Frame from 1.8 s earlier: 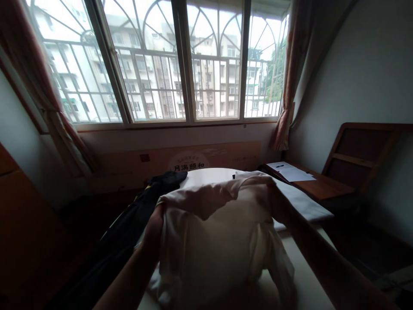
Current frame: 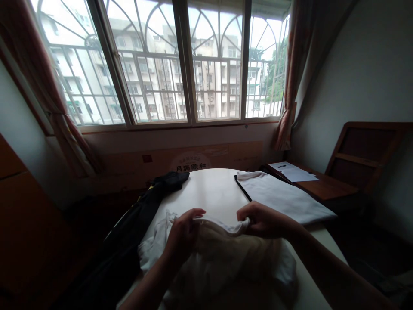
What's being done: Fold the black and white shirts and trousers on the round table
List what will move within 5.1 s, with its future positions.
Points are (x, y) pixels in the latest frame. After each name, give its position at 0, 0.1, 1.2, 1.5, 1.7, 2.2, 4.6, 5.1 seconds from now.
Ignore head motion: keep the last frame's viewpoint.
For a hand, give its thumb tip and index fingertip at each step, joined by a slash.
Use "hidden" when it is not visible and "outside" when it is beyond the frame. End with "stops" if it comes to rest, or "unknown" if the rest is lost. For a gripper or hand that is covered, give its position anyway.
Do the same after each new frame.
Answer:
off-white long-sleeved shirt: (223, 261) (222, 261) (217, 254) (218, 254) (218, 252) (215, 249) (260, 183) (257, 198)
right hand: (238, 231)/(249, 232) (240, 232)/(251, 230) (239, 223)/(246, 216) (247, 228)/(244, 227) (244, 204)/(247, 222) (236, 200)/(244, 206) unknown

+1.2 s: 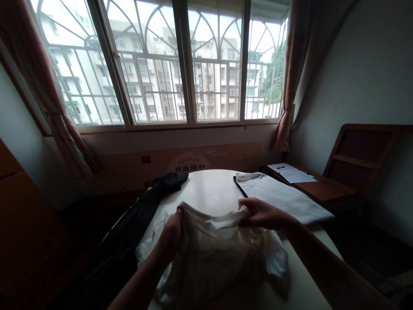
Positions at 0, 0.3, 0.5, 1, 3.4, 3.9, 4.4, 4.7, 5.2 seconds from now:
off-white long-sleeved shirt: (216, 256) (216, 255) (217, 254) (214, 250) (259, 184) (256, 199) (206, 225) (206, 227) (205, 233)
right hand: (238, 224)/(245, 217) (246, 229)/(243, 228) (243, 205)/(246, 223) (235, 201)/(243, 207) unknown

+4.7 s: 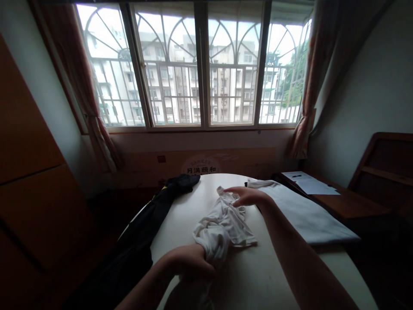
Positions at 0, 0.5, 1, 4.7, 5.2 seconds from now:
off-white long-sleeved shirt: (216, 231) (215, 236) (217, 238) (119, 201) (133, 207)
left hand: (211, 280)/(210, 269) (199, 298)/(223, 295) (205, 302)/(224, 294) (104, 237)/(124, 219) (123, 258)/(136, 236)
right hand: (235, 205)/(224, 189) (233, 202)/(224, 196) (241, 222)/(244, 216) (200, 182)/(199, 177) (180, 190)/(180, 183)

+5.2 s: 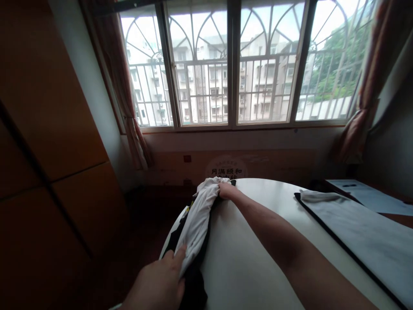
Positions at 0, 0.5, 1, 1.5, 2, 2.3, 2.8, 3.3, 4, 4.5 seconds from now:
off-white long-sleeved shirt: (197, 224) (196, 239) (213, 240) stops
white short-sleeved T-shirt: (365, 237) (365, 237) (365, 237) (365, 237) (387, 238) (369, 229) (287, 270) (293, 285) (283, 275) (283, 271)
left hand: (177, 279)/(184, 248) (219, 201)/(215, 188) (230, 206)/(227, 197) outside (298, 286)/(314, 293) (307, 262)/(305, 259) (297, 248)/(273, 227) (285, 245)/(269, 227) (280, 239)/(271, 223) (290, 253)/(285, 238)
right hand: (219, 193)/(217, 185) (258, 226)/(248, 218) (360, 234)/(360, 234) (353, 239)/(356, 245) (374, 221)/(372, 229) outside (388, 289)/(366, 276) (322, 260)/(310, 250) (317, 261)/(305, 255) (340, 249)/(340, 229)

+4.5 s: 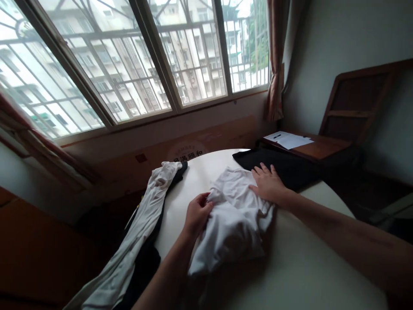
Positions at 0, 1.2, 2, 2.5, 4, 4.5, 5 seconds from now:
white short-sleeved T-shirt: (234, 217) (229, 184) (243, 201) (239, 200) (220, 198) (223, 196) (230, 200)
left hand: (214, 204)/(213, 195) (129, 187)/(126, 190) (207, 207)/(202, 196) (202, 209)/(200, 198) unknown
right hand: (250, 185)/(251, 173) (317, 130)/(309, 130) (275, 159)/(276, 163) (285, 185)/(272, 178) (271, 172)/(256, 165) (268, 160)/(265, 163) (266, 161)/(264, 164)

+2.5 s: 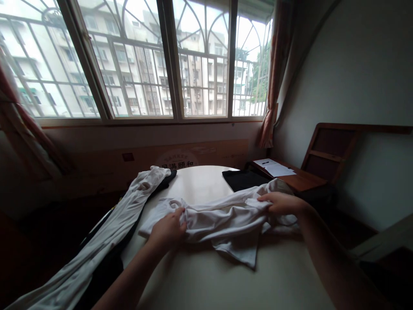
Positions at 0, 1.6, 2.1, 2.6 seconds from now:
white short-sleeved T-shirt: (223, 220) (203, 214) (208, 213) (213, 219)
right hand: (268, 210)/(256, 202) (257, 195)/(244, 186) (255, 184)/(252, 186) (253, 184)/(252, 187)

